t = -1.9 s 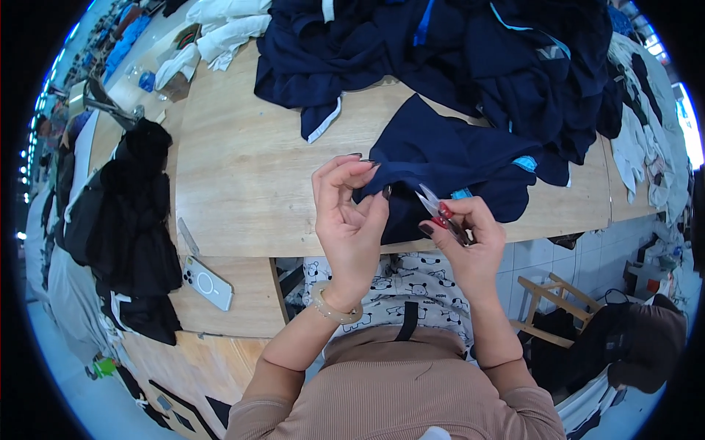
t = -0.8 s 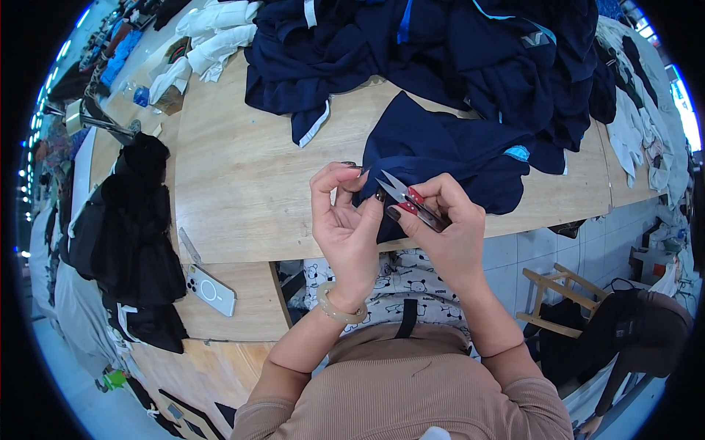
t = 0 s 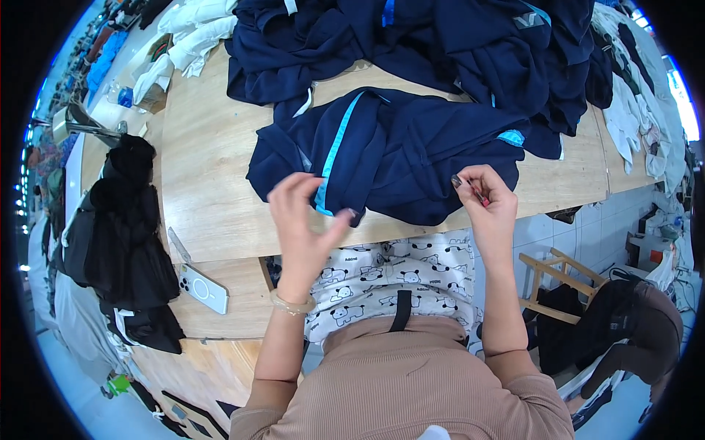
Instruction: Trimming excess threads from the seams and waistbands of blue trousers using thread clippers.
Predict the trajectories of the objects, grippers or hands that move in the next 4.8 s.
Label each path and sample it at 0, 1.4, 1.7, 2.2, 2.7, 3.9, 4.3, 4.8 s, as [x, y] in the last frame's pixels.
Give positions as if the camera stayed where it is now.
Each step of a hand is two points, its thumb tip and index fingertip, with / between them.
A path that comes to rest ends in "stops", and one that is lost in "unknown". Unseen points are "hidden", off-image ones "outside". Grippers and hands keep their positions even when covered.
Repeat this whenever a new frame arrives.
red thread clippers: [478, 194] [484, 154] [475, 155] [467, 153] [473, 150] [473, 146] stops
navy shorts with light blue stripes: [386, 154] [402, 152] [405, 153] [409, 149] [414, 147] [417, 143] stops
left hand: [339, 210]/[324, 183] [399, 142]/[396, 121] [407, 143]/[400, 122] [412, 146]/[403, 124] [415, 145]/[405, 123] [416, 145]/[401, 119] stops
right hand: [456, 186]/[461, 182] [465, 161]/[473, 144] [460, 163]/[472, 149] [450, 166]/[467, 146] [457, 160]/[474, 143] [459, 159]/[477, 136] [468, 157]/[485, 136] [469, 153]/[486, 138]

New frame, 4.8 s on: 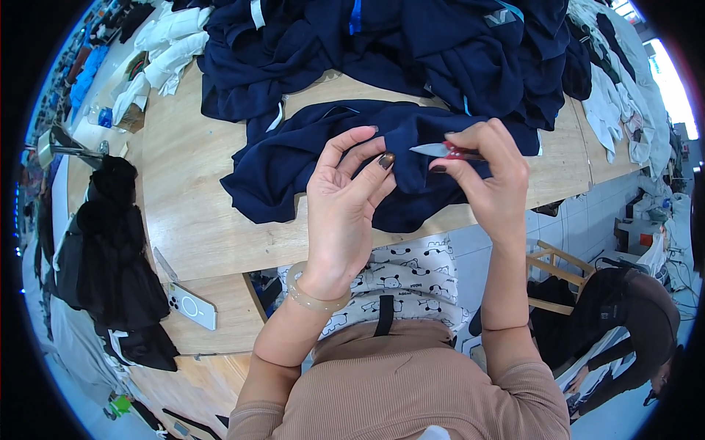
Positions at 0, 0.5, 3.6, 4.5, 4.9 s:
red thread clippers: [448, 151] [522, 166] hidden [592, 93] [637, 74]
navy shorts with light blue stripes: [391, 148] [353, 172] [420, 125] [316, 106] [335, 125]
left hand: [386, 162]/[369, 131] [181, 210]/[167, 196] [276, 176]/[252, 126] unknown
right hand: [440, 160]/[457, 144] [508, 156]/[513, 176] [596, 124]/[601, 110] [576, 132]/[544, 91] [614, 109]/[590, 86]

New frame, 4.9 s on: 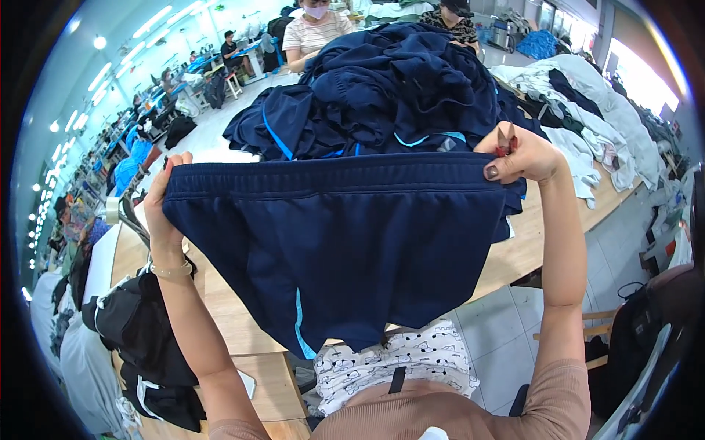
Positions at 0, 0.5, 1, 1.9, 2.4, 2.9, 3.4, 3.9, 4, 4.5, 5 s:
red thread clippers: [506, 144] [511, 139] [487, 152] [471, 213] [492, 243] hidden hidden hidden hidden hidden [446, 254]
navy shorts with light blue stripes: [347, 242] [359, 243] [378, 251] [371, 265] [345, 245] [348, 259] [348, 262] [350, 262] [348, 262] [395, 263] [416, 264]
left hand: [165, 165]/[176, 170] [202, 170]/[216, 171] [369, 222]/[372, 225] [334, 261]/[322, 261] [280, 282]/[259, 262] [287, 295]/[267, 280] [276, 299]/[249, 284] [275, 301]/[244, 288] [278, 302]/[245, 289] [249, 260]/[250, 264] [310, 252]/[316, 228]
right hand: [491, 182]/[480, 176] [483, 166]/[473, 159] [458, 184]/[471, 189] [473, 228]/[491, 220] [497, 242]/[491, 212] [490, 236]/[501, 210] [488, 234]/[499, 212] [492, 234]/[502, 210] [492, 232]/[503, 209] [461, 242]/[452, 230] [422, 279]/[408, 194]

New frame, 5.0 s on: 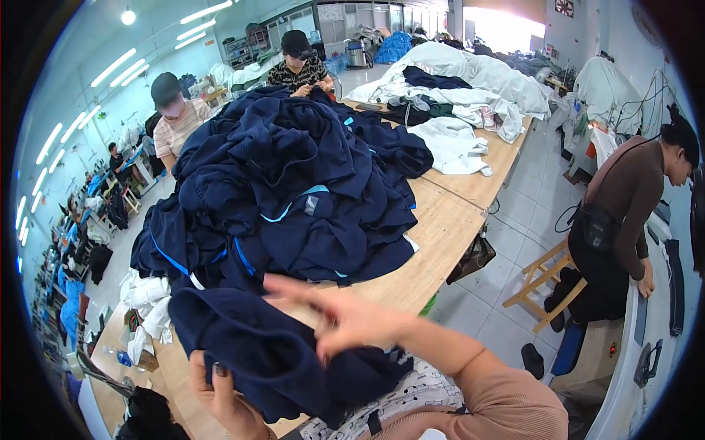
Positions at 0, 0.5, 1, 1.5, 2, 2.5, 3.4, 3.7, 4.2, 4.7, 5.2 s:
red thread clippers: [328, 320] [443, 179] [489, 113] [315, 157] [235, 75] [208, 80] [321, 284] [319, 274] [267, 291] [252, 332] [256, 133]
navy shorts with light blue stripes: [275, 357] [359, 241] [436, 64] [427, 79] stops
navy shorts with white stripes: [295, 152] [295, 152] [295, 152] [271, 157] [242, 155] [219, 300] [317, 385] [315, 383] [253, 379] [213, 395] [204, 344]
left hand: [220, 364]/[214, 343] [199, 373]/[204, 356] [254, 370]/[271, 367] [290, 370]/[302, 367] [280, 375]/[286, 370] [195, 360]/[169, 348] [320, 331]/[314, 329] [332, 319]/[324, 319] [202, 294]/[207, 306] [122, 309]/[118, 324] [119, 331]/[121, 332]
right hand: [316, 351]/[270, 284] [388, 149]/[381, 144] [476, 117]/[477, 105] [318, 156]/[317, 148] [213, 93]/[234, 90] [166, 135]/[183, 118] [318, 298]/[308, 301] [316, 287]/[307, 291] [262, 303]/[257, 314] [260, 358]/[248, 356] [238, 175]/[246, 168]

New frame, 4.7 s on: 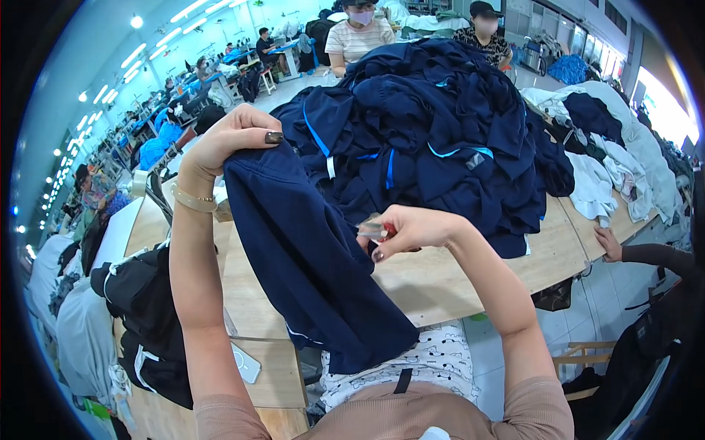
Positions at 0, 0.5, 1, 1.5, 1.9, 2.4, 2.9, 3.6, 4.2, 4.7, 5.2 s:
red thread clippers: [380, 231] [497, 74] [540, 71] [525, 196] [446, 243] [442, 256] [441, 257] [426, 258] [431, 266] [421, 266] [413, 269]
navy shorts with white stripes: [314, 264] [359, 209] [382, 174] [395, 280] [393, 309] [395, 305] [394, 306] [395, 296] [390, 305] [390, 299] [388, 298]
left hand: [273, 138]/[252, 150] [248, 157]/[245, 161] [273, 135]/[258, 145] [271, 275]/[276, 251] [335, 269]/[334, 254] [393, 283]/[392, 269] [385, 272]/[386, 269] [387, 263]/[387, 263] [381, 269]/[381, 264] [389, 261]/[390, 259] [387, 261]/[389, 258]
right hand: [373, 257]/[358, 250] [468, 95]/[470, 95] [511, 87]/[517, 86] [500, 214]/[500, 209] [438, 250]/[440, 241] [429, 254]/[425, 254] [428, 253]/[425, 253] [419, 263]/[422, 259] [433, 266]/[426, 266] [414, 269]/[425, 269] [406, 272]/[421, 270]

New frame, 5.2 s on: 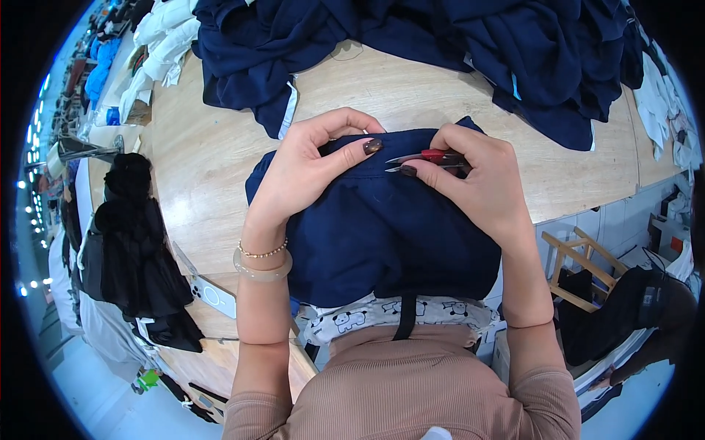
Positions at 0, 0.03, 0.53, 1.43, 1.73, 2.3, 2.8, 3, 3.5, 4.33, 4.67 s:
red thread clippers: [427, 159] [428, 159] [429, 160] [426, 144] [424, 137] [442, 130] [426, 133] [463, 114] [416, 175] [412, 183] [410, 181]
left hand: [374, 144]/[379, 133] [374, 144]/[379, 132] [370, 145]/[378, 133] [375, 144]/[377, 128] [380, 149]/[387, 134] [376, 135]/[379, 126] [375, 133]/[378, 126] [330, 117]/[329, 107] [378, 176]/[370, 162] stops
right hand: [414, 166]/[442, 161] [412, 167]/[441, 161] [414, 168]/[442, 164] [417, 147]/[426, 157] [420, 141]/[428, 152] [431, 144]/[436, 123] [415, 145]/[427, 129] [468, 109]/[448, 122] [418, 182]/[423, 184] [408, 184]/[419, 190] [407, 184]/[418, 188]

